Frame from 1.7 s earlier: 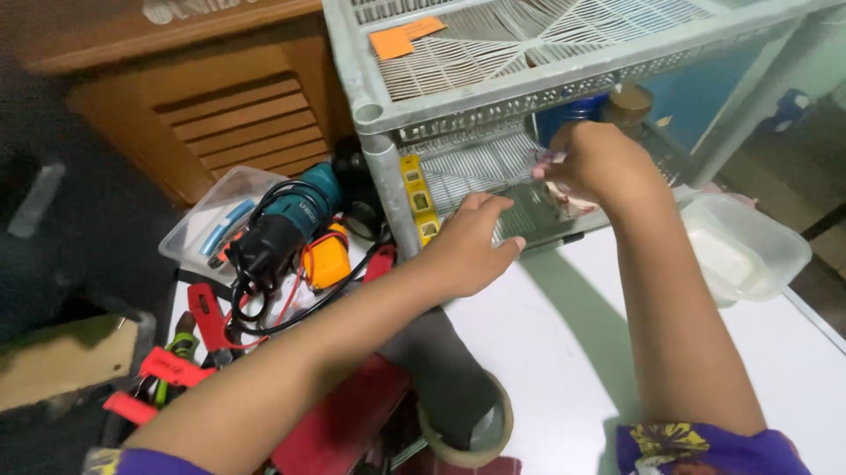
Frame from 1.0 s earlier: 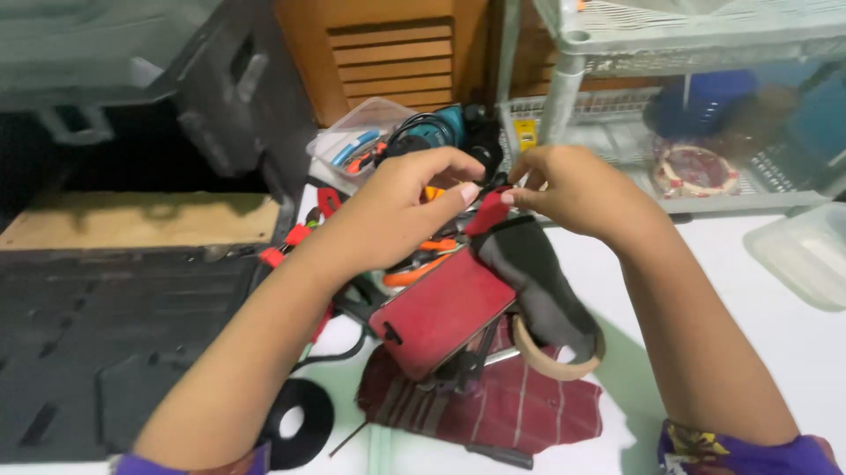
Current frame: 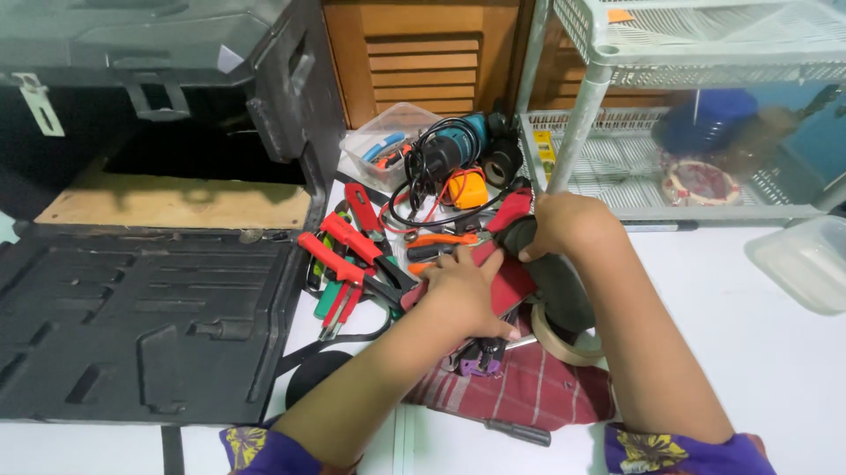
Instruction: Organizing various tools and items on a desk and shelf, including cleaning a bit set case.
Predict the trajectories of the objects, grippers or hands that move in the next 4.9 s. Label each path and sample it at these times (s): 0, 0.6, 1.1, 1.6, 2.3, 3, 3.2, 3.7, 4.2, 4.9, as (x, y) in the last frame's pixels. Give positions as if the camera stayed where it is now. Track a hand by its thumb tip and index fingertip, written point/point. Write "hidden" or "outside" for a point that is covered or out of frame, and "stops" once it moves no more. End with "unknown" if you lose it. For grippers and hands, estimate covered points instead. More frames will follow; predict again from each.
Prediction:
red hex key set case with clear lid: (500, 280) (461, 254) (413, 176) (449, 242) (410, 223) (403, 213) (398, 220) (420, 243) (441, 252) (445, 255)
rolled grey and black cloth: (555, 277) (559, 267) (542, 182) (434, 177) (408, 222) (382, 194) (349, 212) (333, 222) (424, 222) (457, 224)
left hand: (514, 341)/(494, 251) (483, 266)/(468, 230) (394, 130)/(450, 144) (425, 167)/(468, 161) (401, 145)/(447, 149) (375, 142)/(413, 143) (373, 147)/(411, 150) (381, 159)/(429, 160) (422, 171)/(467, 176) (427, 177)/(475, 180)
right hand: (528, 265)/(550, 220) (542, 260)/(528, 208) (562, 181)/(556, 109) (473, 210)/(489, 116) (489, 269)/(447, 189) (426, 221)/(447, 155) (422, 252)/(435, 164) (456, 241)/(442, 174) (512, 168)/(496, 177) (547, 155)/(507, 193)

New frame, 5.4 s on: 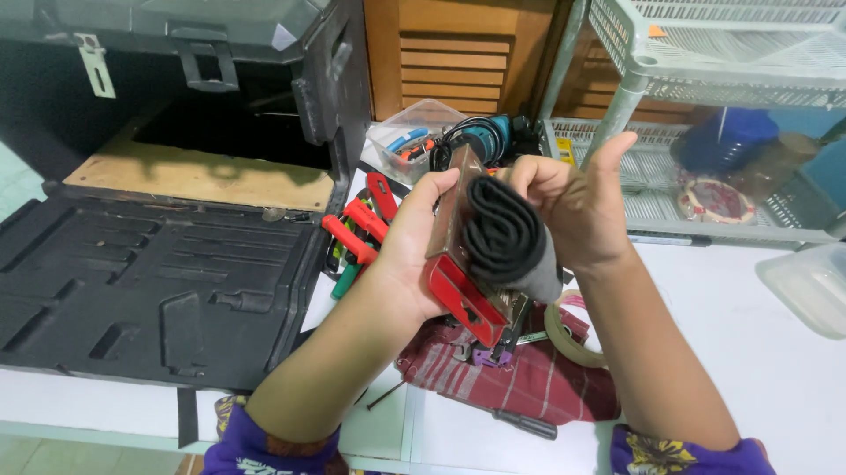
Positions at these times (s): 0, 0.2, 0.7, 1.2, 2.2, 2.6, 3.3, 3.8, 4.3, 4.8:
red hex key set case with clear lid: (456, 251) (455, 252) (441, 241) (415, 192) (448, 227) (421, 192) (427, 180) (549, 155) (558, 241) (520, 202)
rolled grey and black cloth: (512, 237) (516, 248) (489, 232) (451, 243) (484, 205) (458, 232) (512, 235) (687, 167) (691, 175) (650, 142)
left hand: (457, 171)/(496, 178) (453, 172)/(487, 186) (423, 166)/(467, 173) (391, 149)/(426, 150) (444, 157)/(483, 172) (405, 157)/(442, 168) (362, 148)/(431, 130) (387, 119)/(469, 128) (463, 175)/(520, 193) (494, 179)/(518, 160)
right hand: (636, 134)/(530, 210) (640, 137)/(520, 208) (551, 277)/(477, 196) (419, 310)/(434, 188) (458, 243)/(476, 164) (424, 281)/(451, 180) (490, 247)/(484, 179) (639, 125)/(667, 102) (649, 156)/(650, 116) (608, 133)/(632, 85)

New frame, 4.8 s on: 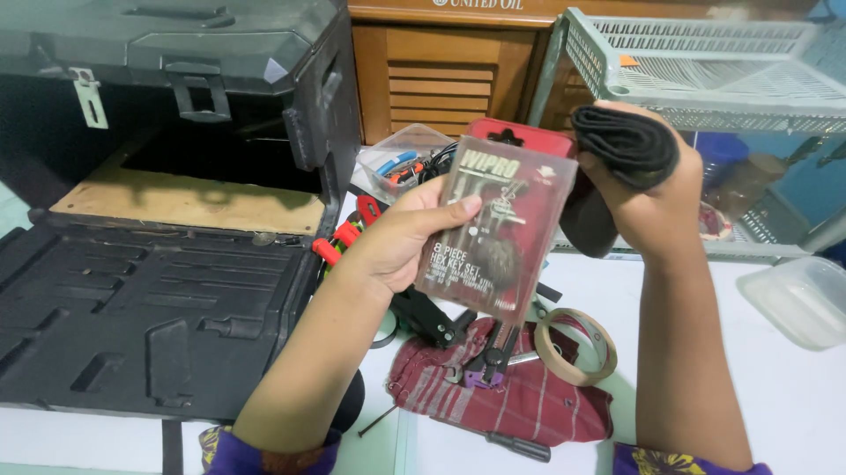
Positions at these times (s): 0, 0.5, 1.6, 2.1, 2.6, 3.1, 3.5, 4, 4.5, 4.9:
red hex key set case with clear lid: (500, 222) (482, 206) (431, 183) (471, 237) (487, 270) (481, 266) (448, 253) (454, 201) (449, 231) (452, 243)
rolled grey and black cloth: (619, 165) (577, 189) (519, 245) (551, 214) (536, 221) (524, 218) (534, 208) (451, 266) (532, 204) (564, 178)
left hand: (473, 200)/(497, 182) (469, 209)/(476, 180) (410, 145)/(436, 140) (482, 229)/(486, 212) (481, 259)/(486, 241) (471, 229)/(463, 232) (455, 216)/(443, 221) (427, 168)/(421, 190) (430, 174)/(428, 193) (446, 192)/(442, 192)
right hand: (580, 157)/(599, 113) (548, 195)/(556, 131) (515, 255)/(491, 196) (528, 218)/(529, 174) (513, 235)/(512, 205) (502, 228)/(500, 194) (517, 219)/(514, 179) (436, 287)/(441, 232) (502, 193)/(524, 165) (536, 165)/(560, 132)

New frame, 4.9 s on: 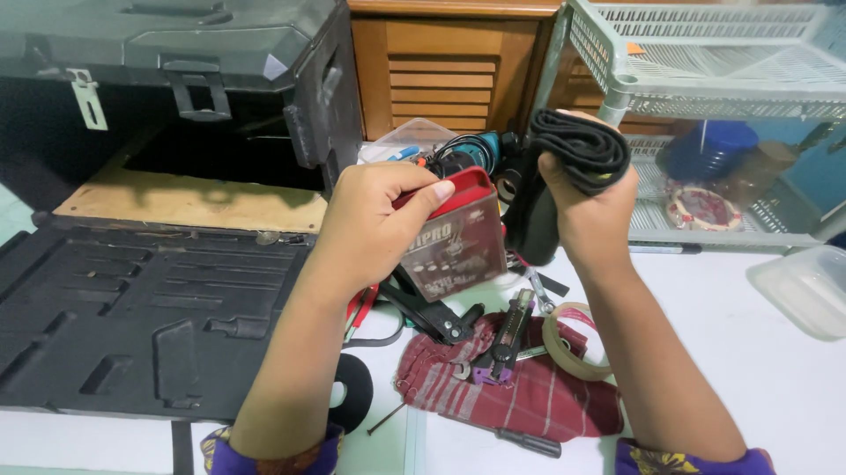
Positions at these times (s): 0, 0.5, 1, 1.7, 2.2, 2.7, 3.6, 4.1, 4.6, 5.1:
red hex key set case with clear lid: (452, 237) (462, 261) (441, 245) (433, 228) (438, 223) (433, 223) (450, 240) (460, 235) (462, 252) (451, 239)
rolled grey and black cloth: (566, 169) (545, 172) (520, 194) (539, 213) (519, 213) (513, 208) (559, 238) (564, 199) (527, 216) (533, 227)
left hand: (445, 186)/(441, 186) (442, 182)/(450, 203) (410, 159)/(423, 173) (376, 135)/(393, 155) (375, 139)/(388, 161) (384, 143)/(395, 164) (391, 142)/(418, 158) (393, 142)/(418, 154) (445, 175)/(448, 192) (418, 159)/(426, 171)
right hand: (537, 156)/(560, 122) (555, 175)/(520, 161) (495, 217)/(496, 145) (570, 241)/(501, 194) (542, 179)/(488, 191) (505, 205)/(481, 201) (613, 310)/(506, 203) (636, 203)/(524, 173) (488, 240)/(505, 194) (512, 254)/(510, 208)

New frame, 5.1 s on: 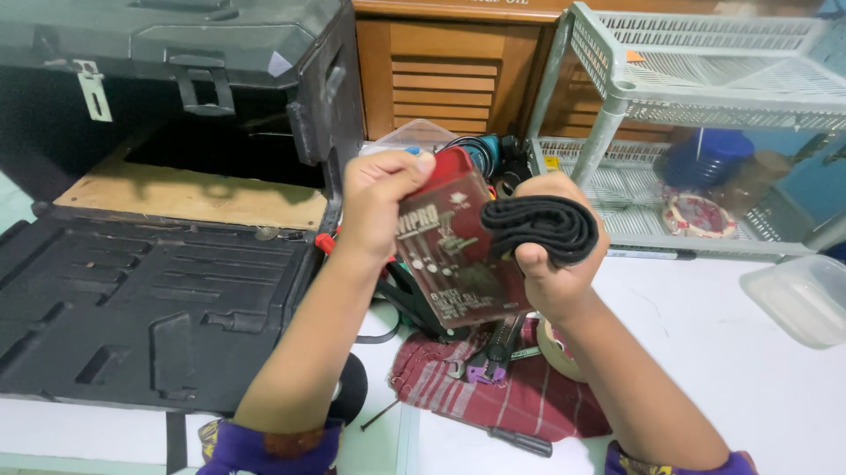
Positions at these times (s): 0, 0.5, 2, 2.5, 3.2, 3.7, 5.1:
red hex key set case with clear lid: (456, 240) (425, 223) (439, 229) (440, 233) (428, 224) (451, 234) (465, 235)
rolled grey and black cloth: (539, 230) (546, 237) (550, 225) (539, 218) (554, 218) (572, 226) (577, 230)
left hand: (425, 160)/(433, 173) (364, 130)/(378, 156) (385, 134)/(402, 159) (386, 139)/(401, 166) (362, 132)/(390, 145) (382, 142)/(409, 152) (376, 180)/(400, 176)
right hand: (519, 256)/(516, 211) (552, 266)/(511, 226) (557, 257)/(527, 202) (553, 237)/(520, 199) (538, 246)/(522, 219) (604, 265)/(519, 203) (601, 269)/(540, 197)

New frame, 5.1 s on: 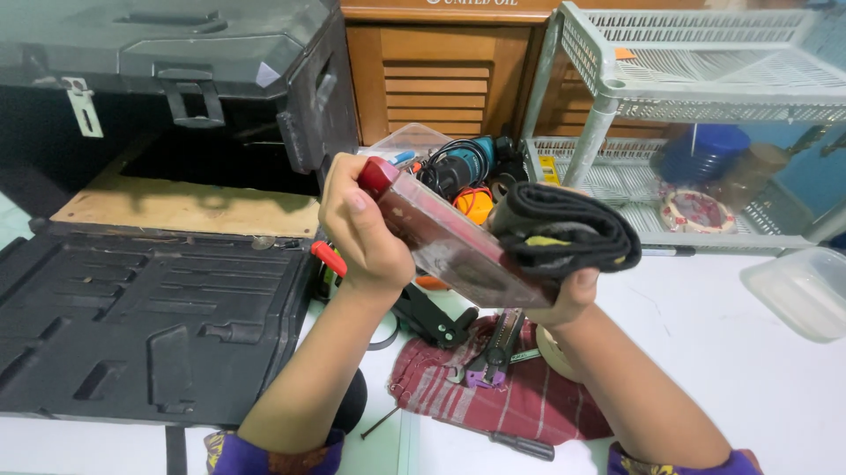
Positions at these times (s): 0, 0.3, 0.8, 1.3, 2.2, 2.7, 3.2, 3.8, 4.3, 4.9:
red hex key set case with clear lid: (452, 240) (457, 240) (437, 251) (416, 247) (447, 227) (440, 231) (429, 224) (424, 225) (402, 235) (403, 235)
rolled grey and black cloth: (566, 232) (568, 233) (544, 275) (510, 327) (489, 341) (477, 330) (465, 319) (449, 324) (443, 327) (451, 271)
left hand: (359, 188)/(385, 182) (416, 227)/(388, 150) (385, 230)/(379, 149) (379, 237)/(381, 141) (428, 191)/(447, 151) (443, 191)/(440, 154) (422, 180)/(433, 156) (403, 166)/(430, 156) (369, 152)/(404, 146) (370, 156)/(404, 143)
right hand: (589, 271)/(529, 199) (588, 270)/(546, 194) (544, 324)/(486, 250) (463, 325)/(474, 266) (450, 314)/(474, 280) (436, 331)/(467, 271) (415, 321)/(452, 258) (411, 305)/(437, 264) (398, 355)/(425, 271) (415, 312)/(430, 222)

